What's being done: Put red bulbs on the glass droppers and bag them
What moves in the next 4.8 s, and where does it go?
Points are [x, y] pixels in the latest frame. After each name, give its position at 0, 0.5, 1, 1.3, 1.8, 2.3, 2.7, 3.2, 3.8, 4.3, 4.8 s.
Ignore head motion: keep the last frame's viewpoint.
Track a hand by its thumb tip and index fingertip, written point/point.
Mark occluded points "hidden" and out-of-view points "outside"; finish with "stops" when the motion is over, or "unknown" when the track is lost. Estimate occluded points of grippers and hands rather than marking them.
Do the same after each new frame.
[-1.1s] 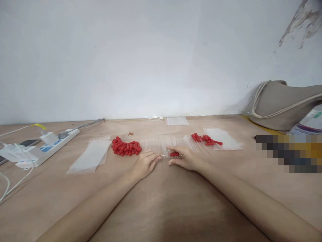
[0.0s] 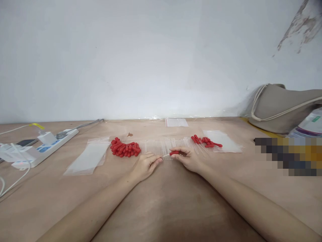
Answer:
red rubber bulb: [175, 153] [200, 129] [197, 136] [197, 136] hidden hidden hidden hidden hidden hidden hidden
glass dropper tube: [165, 156] [203, 145] [200, 146] [200, 146] hidden hidden hidden hidden hidden hidden hidden
red rubber bulb: hidden hidden hidden hidden hidden hidden hidden hidden hidden [202, 131] [184, 136]
left hand: [160, 161]/[164, 158] [157, 155]/[161, 152] stops
right hand: [172, 156]/[170, 150] [199, 131]/[197, 127] [204, 134]/[207, 135] [203, 135]/[205, 137] [199, 133]/[202, 137] [200, 133]/[203, 136] [197, 133]/[198, 135] [200, 138]/[201, 138] [200, 137]/[204, 141] [202, 129]/[201, 132] [183, 137]/[181, 136]

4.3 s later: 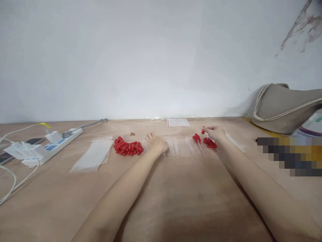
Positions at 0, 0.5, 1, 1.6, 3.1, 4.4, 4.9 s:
red rubber bulb: [204, 130] [185, 136] [177, 156] [177, 157] [178, 157] [179, 156] [206, 122]
glass dropper tube: hidden [164, 147] [167, 157] [167, 157] [168, 158] [168, 158] [204, 136]
left hand: [166, 142]/[160, 143] [166, 144]/[164, 144] [162, 158]/[164, 158] [162, 159]/[165, 160] [164, 158]/[166, 160] [164, 160]/[167, 159] [164, 159]/[167, 152]
right hand: [203, 129]/[202, 132] [184, 137]/[183, 135] [176, 159]/[174, 156] [176, 159]/[171, 158] [176, 159]/[174, 160] [176, 159]/[177, 158] [200, 122]/[203, 120]

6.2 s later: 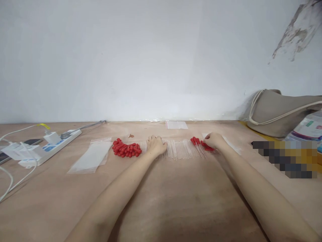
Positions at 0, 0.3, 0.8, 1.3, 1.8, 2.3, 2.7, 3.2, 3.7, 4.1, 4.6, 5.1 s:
red rubber bulb: hidden hidden [200, 136] [182, 139] [173, 157] [174, 159] [175, 161] stops
glass dropper tube: hidden hidden hidden [161, 144] [163, 156] [165, 159] [166, 161] [165, 161] [165, 163] stops
left hand: [167, 142]/[161, 141] [164, 141]/[161, 141] [165, 145]/[161, 146] [161, 139]/[161, 140] [159, 158]/[163, 157] [156, 161]/[166, 160] [158, 163]/[167, 162] [161, 161]/[162, 162] [163, 163]/[163, 166] stops
right hand: [204, 143]/[205, 143] [204, 141]/[205, 143] [199, 135]/[199, 137] [180, 141]/[180, 139] [174, 158]/[170, 158] [174, 161]/[170, 161] [173, 163]/[171, 164] [172, 164]/[170, 161] [172, 165]/[170, 164] [171, 165]/[169, 164] [171, 167]/[169, 161] [171, 168]/[171, 163]

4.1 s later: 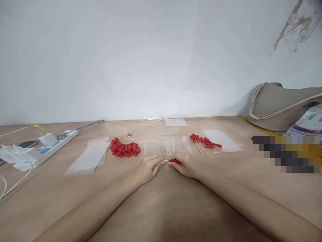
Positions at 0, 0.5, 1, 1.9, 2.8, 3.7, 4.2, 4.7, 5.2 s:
red rubber bulb: [174, 161] [175, 159] [175, 160] [198, 132] hidden hidden hidden hidden hidden
glass dropper tube: [164, 161] [164, 161] [164, 162] [202, 146] hidden hidden hidden hidden hidden
red rubber bulb: hidden hidden hidden hidden hidden [203, 133] [174, 152] [172, 156] [173, 160]
glass dropper tube: hidden hidden hidden hidden hidden hidden [159, 153] [161, 157] [163, 160]
left hand: [163, 162]/[163, 165] [162, 160]/[162, 166] [163, 162]/[163, 165] [154, 154]/[152, 156] [154, 151]/[153, 151] [168, 142]/[162, 142] [154, 157]/[157, 155] [157, 160]/[162, 156] [155, 161]/[164, 157]
right hand: [170, 163]/[168, 162] [170, 166]/[168, 159] [170, 166]/[171, 162] [195, 132]/[198, 129] [206, 138]/[210, 140] [202, 133]/[203, 136] [173, 155]/[170, 154] [171, 158]/[167, 157] [170, 162]/[167, 162]

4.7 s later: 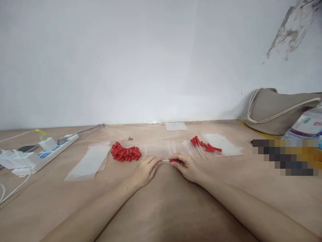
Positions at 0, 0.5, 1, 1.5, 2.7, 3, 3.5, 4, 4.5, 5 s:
red rubber bulb: [174, 160] [175, 164] [174, 166] [173, 167] [177, 161] [194, 133] [199, 138] hidden hidden hidden
glass dropper tube: [163, 161] [165, 164] [165, 166] [165, 167] [165, 164] [187, 149] [205, 150] hidden hidden hidden
left hand: [158, 164]/[163, 160] [157, 165]/[166, 162] [156, 168]/[166, 163] [160, 170]/[167, 165] [159, 168]/[164, 163] [157, 169]/[160, 158] [157, 168]/[162, 166] [154, 161]/[152, 163] [168, 146]/[164, 148] [171, 146]/[165, 145]
right hand: [172, 162]/[169, 161] [172, 166]/[169, 166] [171, 169]/[170, 171] [169, 169]/[169, 171] [172, 165]/[170, 163] [191, 129]/[192, 131] [198, 135]/[198, 137] [206, 144]/[214, 148] [210, 143]/[214, 145] [211, 138]/[213, 142]

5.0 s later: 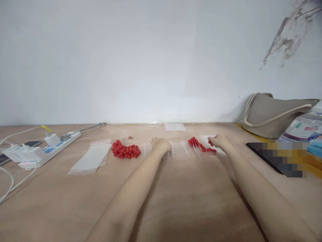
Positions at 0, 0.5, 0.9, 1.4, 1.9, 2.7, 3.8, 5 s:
red rubber bulb: [211, 143] [183, 145] [168, 163] [169, 163] [171, 166] [176, 161] [197, 140] [197, 140]
glass dropper tube: hidden [155, 157] [158, 163] [162, 163] [163, 166] [164, 164] [200, 150] [200, 150]
red rubber bulb: [213, 151] [213, 151] [213, 151] [213, 151] [213, 151] [213, 151] [216, 144] [205, 133]
left hand: [169, 146]/[164, 144] [150, 159]/[151, 160] [152, 165]/[158, 160] [153, 166]/[162, 162] [155, 169]/[165, 164] [158, 168]/[159, 167] [152, 158]/[150, 161] [168, 141]/[164, 145]
right hand: [209, 139]/[210, 144] [180, 147]/[180, 145] [168, 165]/[166, 164] [168, 165]/[165, 165] [169, 169]/[167, 169] [171, 165]/[171, 162] [212, 151]/[213, 149] [204, 138]/[201, 135]

